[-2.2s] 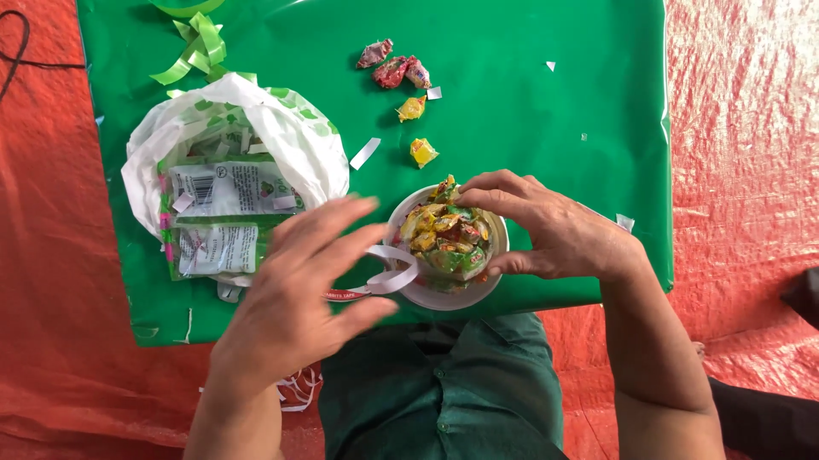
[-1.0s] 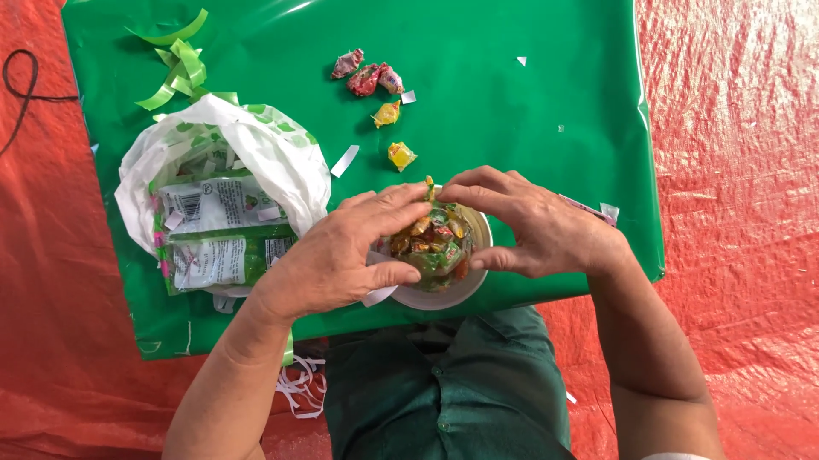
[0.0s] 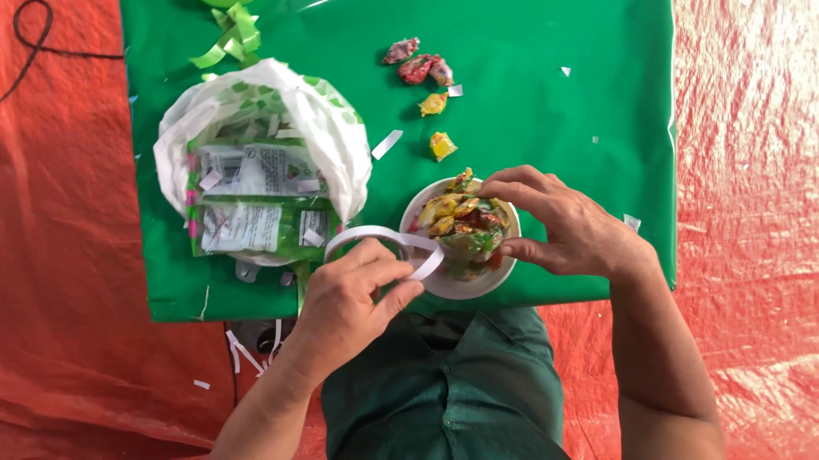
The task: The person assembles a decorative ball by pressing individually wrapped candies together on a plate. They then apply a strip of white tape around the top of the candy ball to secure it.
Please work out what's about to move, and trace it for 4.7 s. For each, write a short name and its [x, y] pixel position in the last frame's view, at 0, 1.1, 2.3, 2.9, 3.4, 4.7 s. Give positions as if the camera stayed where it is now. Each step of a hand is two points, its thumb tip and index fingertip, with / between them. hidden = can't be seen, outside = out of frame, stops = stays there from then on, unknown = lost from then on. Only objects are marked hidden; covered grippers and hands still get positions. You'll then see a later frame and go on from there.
roll of white double-sided tape: [366, 256] [361, 248] [364, 191] [382, 189] [426, 155] [502, 159]
white tape backing strip: [426, 266] [387, 273] [381, 257] [387, 257] [382, 248] [392, 244]
left hand: [419, 284]/[411, 273] [368, 294]/[367, 298] [359, 263]/[357, 267] [360, 259]/[361, 265] [363, 252]/[360, 252] [386, 253]/[394, 231]
right hand: [498, 251]/[478, 192] [499, 236]/[480, 208] [384, 182]/[316, 199] [404, 159]/[378, 170] [446, 138]/[425, 141] [508, 158]/[481, 157]

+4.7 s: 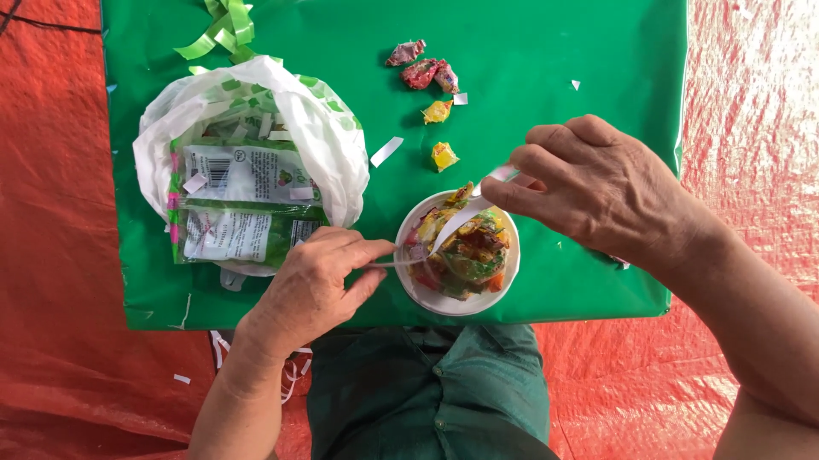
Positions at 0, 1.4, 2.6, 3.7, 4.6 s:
roll of white double-sided tape: [507, 175] [541, 166] [578, 269] [557, 298] [541, 309]
left hand: [383, 270]/[393, 249] [509, 272]/[520, 237] [500, 265]/[508, 242] [499, 259]/[517, 237] [489, 302]/[493, 216]
right hand: [516, 180]/[489, 179] [535, 167]/[514, 142] [571, 233]/[551, 221] [551, 288]/[523, 267] [530, 308]/[502, 270]

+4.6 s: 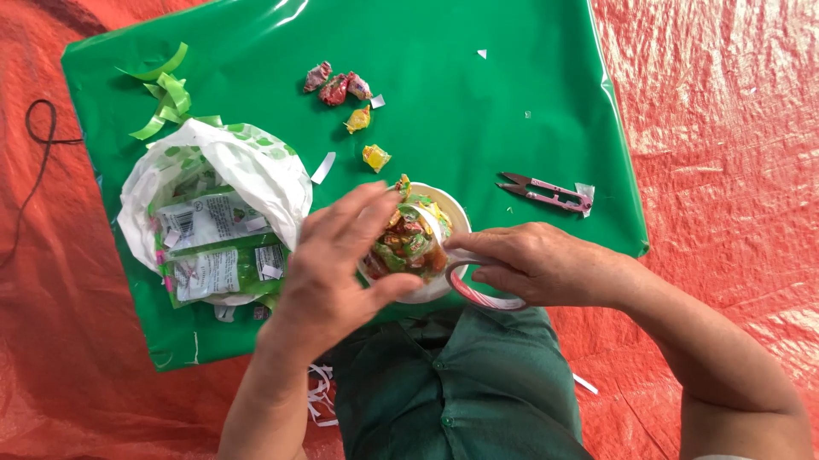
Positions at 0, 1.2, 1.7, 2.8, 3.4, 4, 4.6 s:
roll of white double-sided tape: [490, 276] [489, 264] [491, 266] [490, 257] [493, 261] [490, 265] [487, 255]
white tape backing strip: hidden [388, 181] [456, 174] [576, 134] [547, 179] [565, 208] [537, 263]
left hand: [419, 280]/[394, 200] [383, 158]/[380, 161] [472, 125]/[461, 142] [529, 164]/[523, 168] [489, 326]/[487, 312] [479, 323]/[477, 299] [522, 299]/[517, 245]
right hand: [478, 278]/[446, 248] [482, 253]/[467, 250] [481, 257]/[449, 244] [513, 213]/[490, 216] [501, 216]/[499, 215] [525, 239]/[527, 242] [546, 302]/[526, 275]

